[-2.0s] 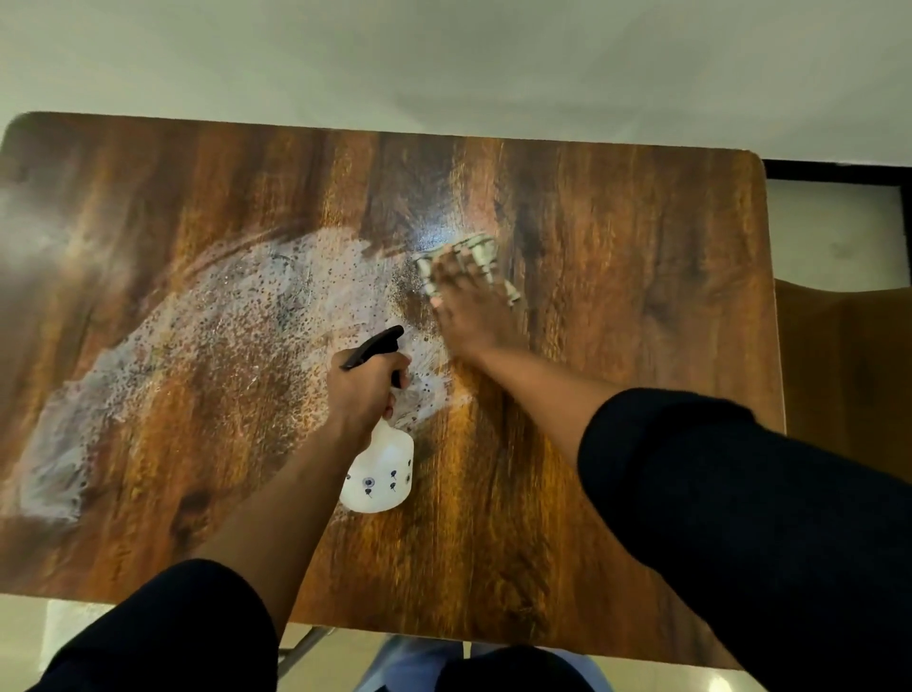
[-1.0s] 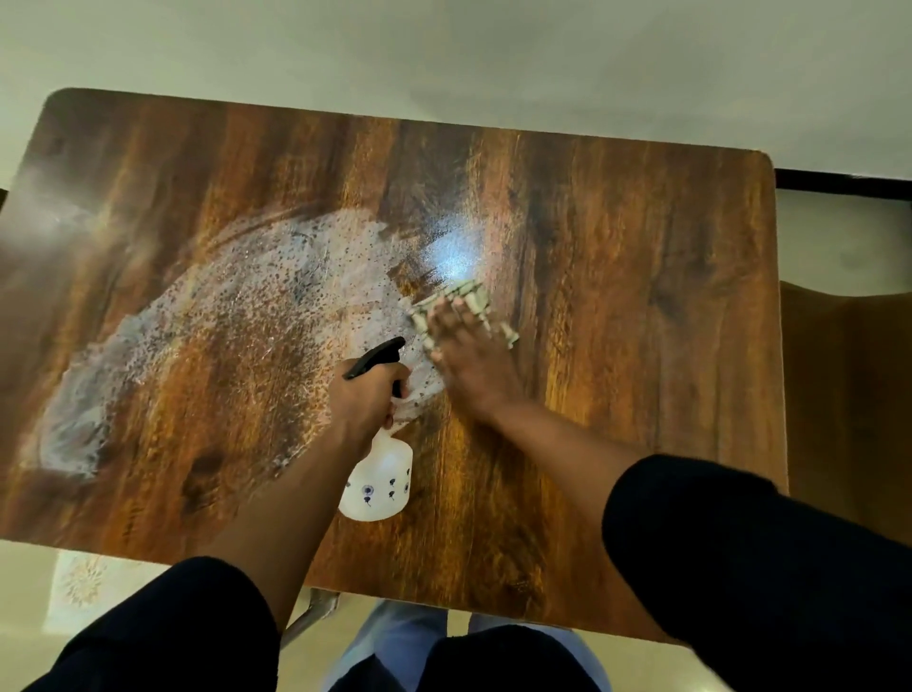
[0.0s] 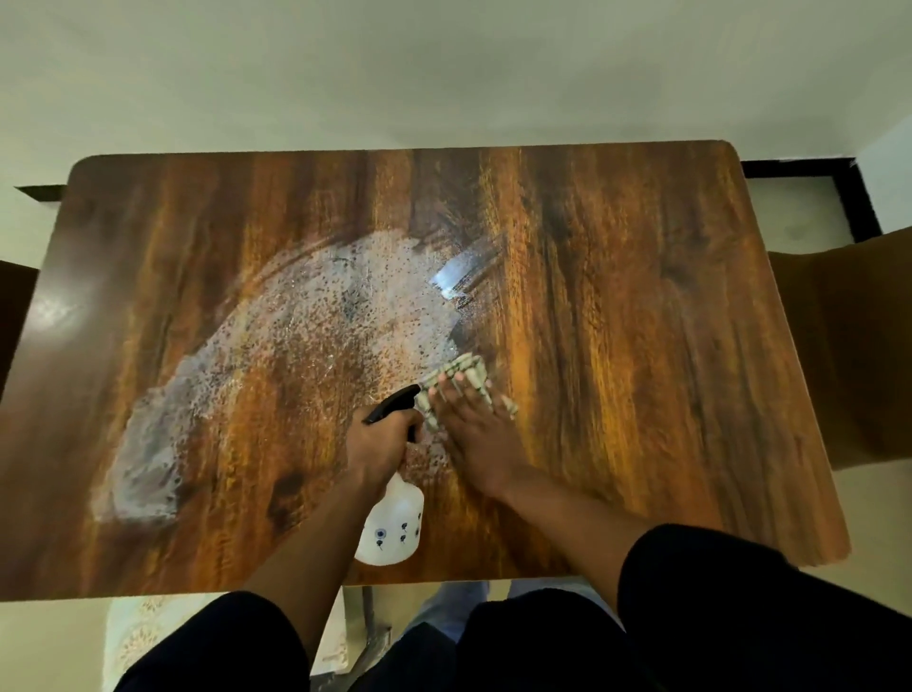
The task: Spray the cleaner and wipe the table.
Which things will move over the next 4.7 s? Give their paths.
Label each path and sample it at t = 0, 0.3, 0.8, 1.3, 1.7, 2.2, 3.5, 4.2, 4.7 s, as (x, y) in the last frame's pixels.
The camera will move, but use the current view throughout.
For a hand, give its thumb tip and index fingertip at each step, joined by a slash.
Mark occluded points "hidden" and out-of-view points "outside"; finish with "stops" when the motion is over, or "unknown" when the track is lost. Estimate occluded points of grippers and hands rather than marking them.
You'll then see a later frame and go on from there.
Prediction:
white spray bottle with black nozzle: (392, 508) (362, 509) (333, 535) (288, 593) (296, 637) (258, 660) (276, 643) (348, 543) (359, 513)
checkered folded rag: (462, 385) (480, 373) (488, 387) (434, 415) (471, 403) (312, 504) (348, 422) (383, 404) (492, 268)
left hand: (415, 418)/(423, 391) (387, 417)/(390, 388) (353, 443)/(360, 416) (306, 490)/(307, 471) (307, 524)/(315, 527) (263, 559)/(271, 561) (281, 531)/(285, 524) (353, 445)/(355, 452) (369, 422)/(375, 432)
right hand: (443, 433)/(437, 388) (469, 408)/(468, 366) (465, 417)/(473, 373) (427, 450)/(418, 406) (451, 435)/(459, 391) (323, 564)/(288, 528) (354, 461)/(336, 422) (371, 464)/(358, 428) (477, 294)/(478, 260)

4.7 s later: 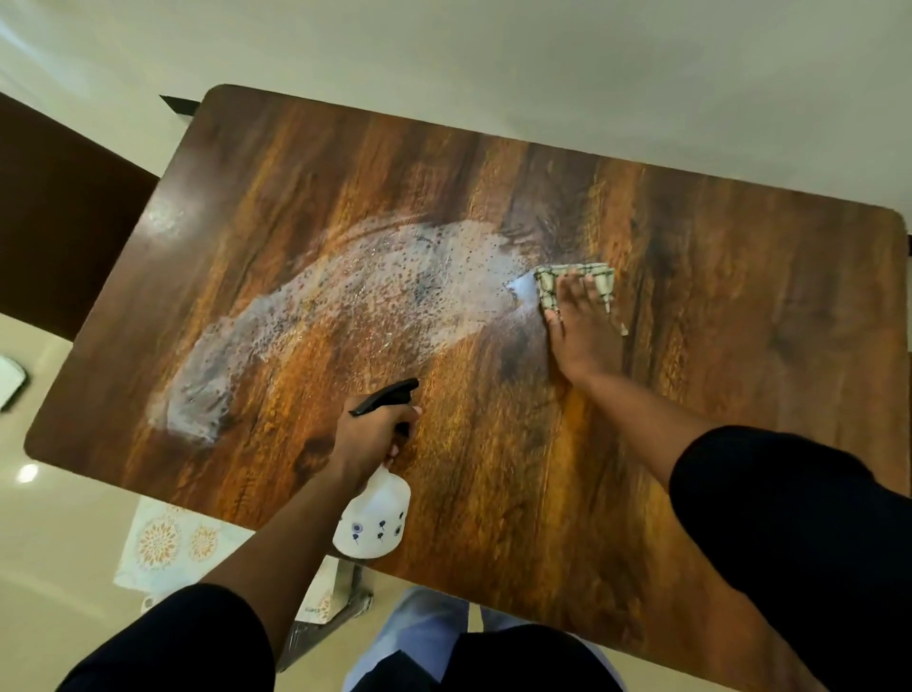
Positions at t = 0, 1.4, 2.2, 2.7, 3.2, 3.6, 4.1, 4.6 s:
white spray bottle with black nozzle: (375, 499) (342, 386) (340, 366) (355, 380) (328, 408) (294, 415) (278, 428) (267, 454)
checkered folded rag: (577, 290) (425, 276) (439, 220) (552, 248) (465, 272) (418, 281) (470, 295) (382, 334)
left hand: (409, 414)/(412, 424) (389, 318)/(391, 329) (378, 293)/(382, 298) (400, 311)/(403, 317) (367, 330)/(371, 335) (325, 332)/(334, 332) (314, 346)/(322, 346) (305, 371)/(312, 374)
right hand: (553, 312)/(564, 277) (406, 312)/(408, 279) (411, 245)/(424, 209) (528, 266)/(546, 234) (438, 296)/(450, 255) (408, 312)/(407, 271) (442, 317)/(460, 280) (374, 369)/(371, 329)

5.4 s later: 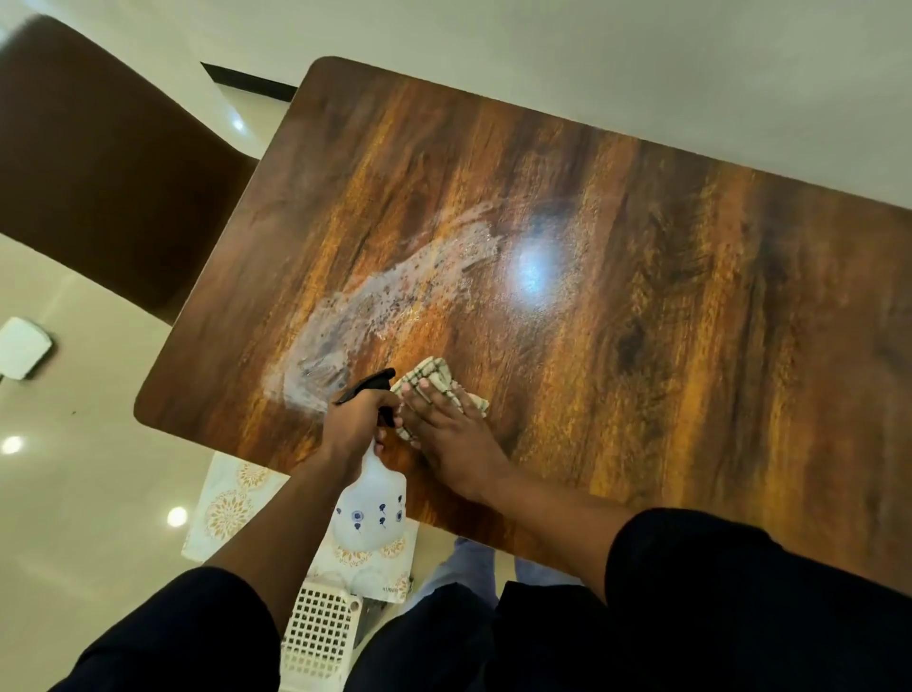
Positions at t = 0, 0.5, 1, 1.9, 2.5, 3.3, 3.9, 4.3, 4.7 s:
white spray bottle with black nozzle: (372, 491) (361, 494) (345, 485) (366, 399) (348, 403) (366, 402) (373, 443) (366, 479) (363, 510)
checkered folded rag: (433, 390) (551, 306) (416, 400) (579, 233) (380, 244) (449, 232) (561, 257) (482, 270) (380, 327)
left hand: (394, 400)/(399, 403) (387, 404)/(390, 408) (369, 395)/(372, 401) (387, 316)/(389, 306) (370, 319)/(368, 324) (389, 324)/(391, 329) (394, 359)/(400, 358) (371, 390)/(376, 397) (351, 414)/(352, 422)
right hand: (420, 439)/(404, 401) (533, 330)/(541, 292) (403, 450)/(389, 412) (548, 246)/(566, 217) (376, 279)/(365, 246) (433, 261)/(431, 223) (539, 277)/(550, 241) (455, 298)/(462, 258) (382, 363)/(370, 330)

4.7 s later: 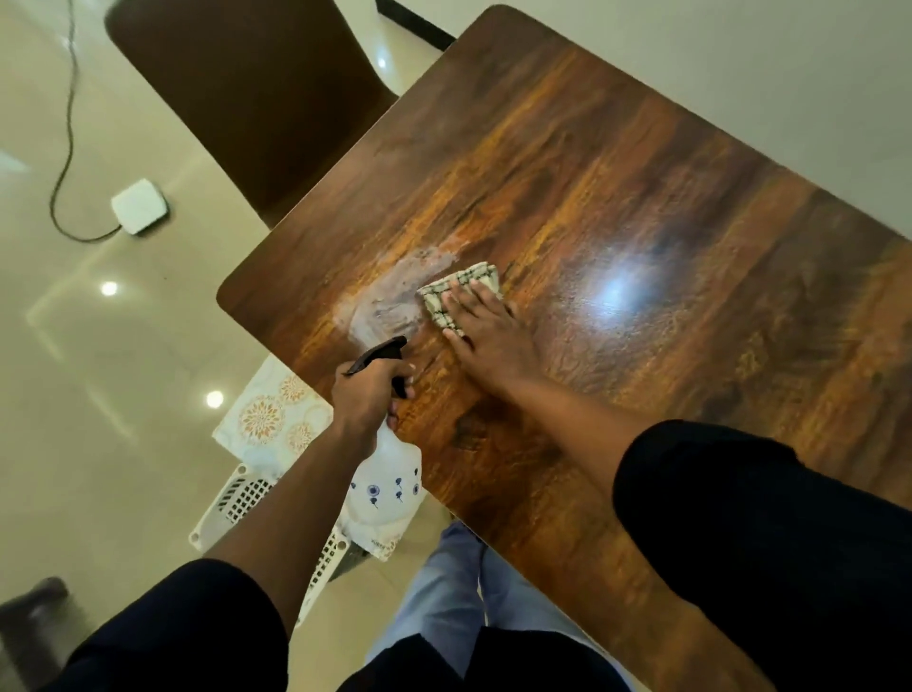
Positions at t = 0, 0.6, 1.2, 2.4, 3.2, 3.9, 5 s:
white spray bottle with black nozzle: (388, 464) (376, 470) (322, 492) (286, 443) (289, 433) (324, 444) (345, 507)
checkered folded rag: (463, 294) (559, 272) (422, 339) (394, 279) (329, 278) (536, 233) (556, 283)
left hand: (409, 369)/(406, 377) (393, 376)/(398, 384) (347, 394)/(353, 402) (306, 354)/(310, 365) (307, 344)/(312, 355) (343, 353)/(346, 364) (362, 411)/(365, 420)
right hand: (453, 330)/(452, 294) (525, 295)/(545, 257) (414, 378)/(411, 336) (386, 312)/(385, 272) (318, 318)/(312, 282) (504, 255)/(520, 217) (523, 305)/(542, 266)

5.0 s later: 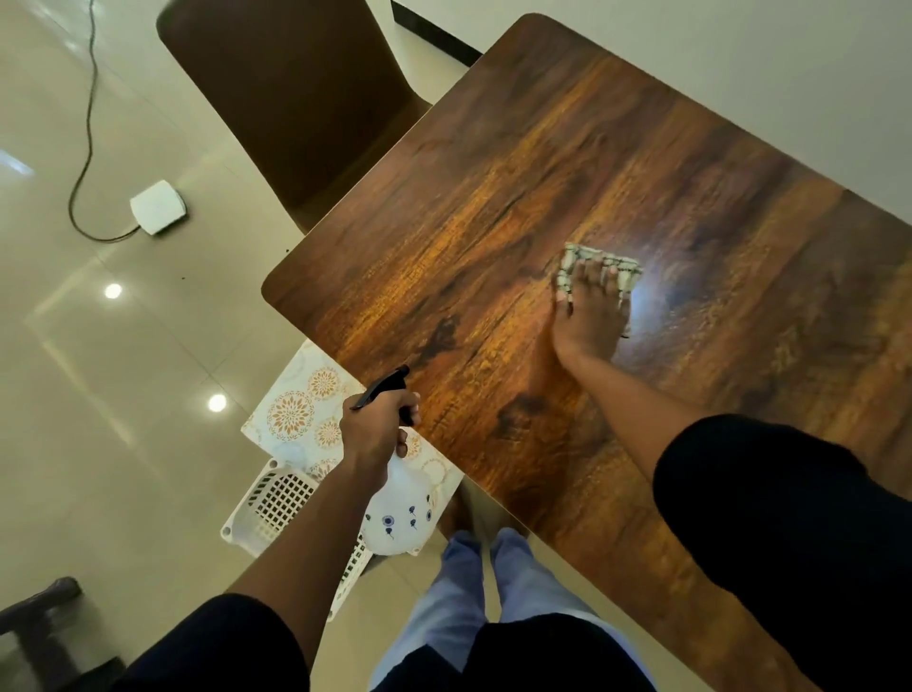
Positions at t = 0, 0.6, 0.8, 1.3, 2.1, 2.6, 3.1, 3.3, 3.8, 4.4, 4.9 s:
white spray bottle with black nozzle: (398, 494) (413, 520) (428, 522) (397, 549) (476, 637) outside outside outside outside (525, 627) (459, 583)
checkered folded rag: (597, 278) (482, 348) (610, 350) (500, 410) (795, 616) (798, 658) outside outside (740, 593) (637, 499) (682, 454)
left hand: (412, 400)/(415, 410) (426, 424)/(433, 433) (452, 427)/(457, 438) (442, 458)/(447, 454) (558, 581)/(558, 591) (648, 656)/(658, 663) outside/(717, 689) outside/(732, 687) (660, 628)/(664, 636) (584, 547)/(577, 564) (512, 499)/(510, 509)
right hand: (564, 300)/(582, 262) (476, 383)/(467, 341) (589, 375)/(602, 335) (475, 447)/(481, 401) (746, 606)/(786, 582) (763, 678)/(781, 630) outside outside/(872, 678) (711, 630)/(726, 580) (599, 525)/(619, 479) (652, 474)/(675, 434)

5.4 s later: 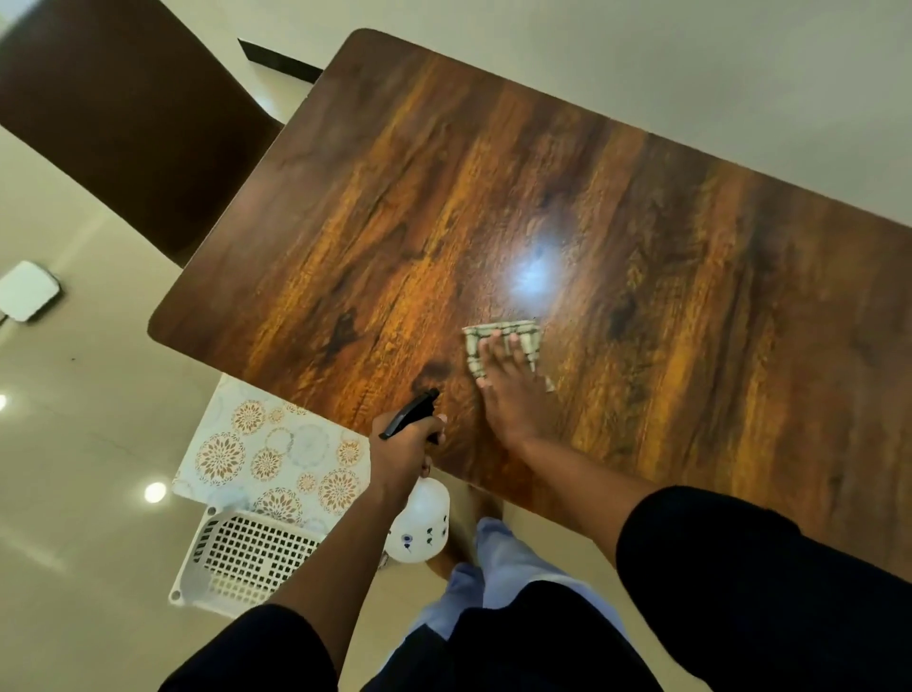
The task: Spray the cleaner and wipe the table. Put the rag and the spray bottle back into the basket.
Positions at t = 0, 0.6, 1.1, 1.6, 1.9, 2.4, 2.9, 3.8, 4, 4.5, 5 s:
white spray bottle with black nozzle: (420, 508) (445, 454) (415, 479) (316, 579) (228, 648) (220, 645) (259, 606) (275, 588) stops
checkered folded rag: (504, 350) (582, 298) (477, 331) (310, 456) (289, 497) (276, 539) (301, 525) (295, 518) (294, 519) (260, 526) (168, 581)
left hand: (436, 419)/(434, 429) (457, 372)/(456, 373) (404, 391)/(408, 395) (270, 494)/(245, 477) (189, 577)/(191, 579) (208, 603)/(198, 592) (258, 583)/(244, 562) (297, 576)/(281, 549) (301, 577)/(288, 550) (294, 608)/(258, 565) (122, 600)/(179, 570)
right hand: (489, 376)/(489, 335) (562, 317)/(574, 284) (462, 359)/(460, 329) (314, 441)/(306, 443) (281, 455)/(274, 482) (277, 549)/(279, 525) (296, 535)/(296, 503) (300, 524)/(288, 510) (296, 525)/(290, 509) (263, 529)/(249, 518) (182, 583)/(160, 578)

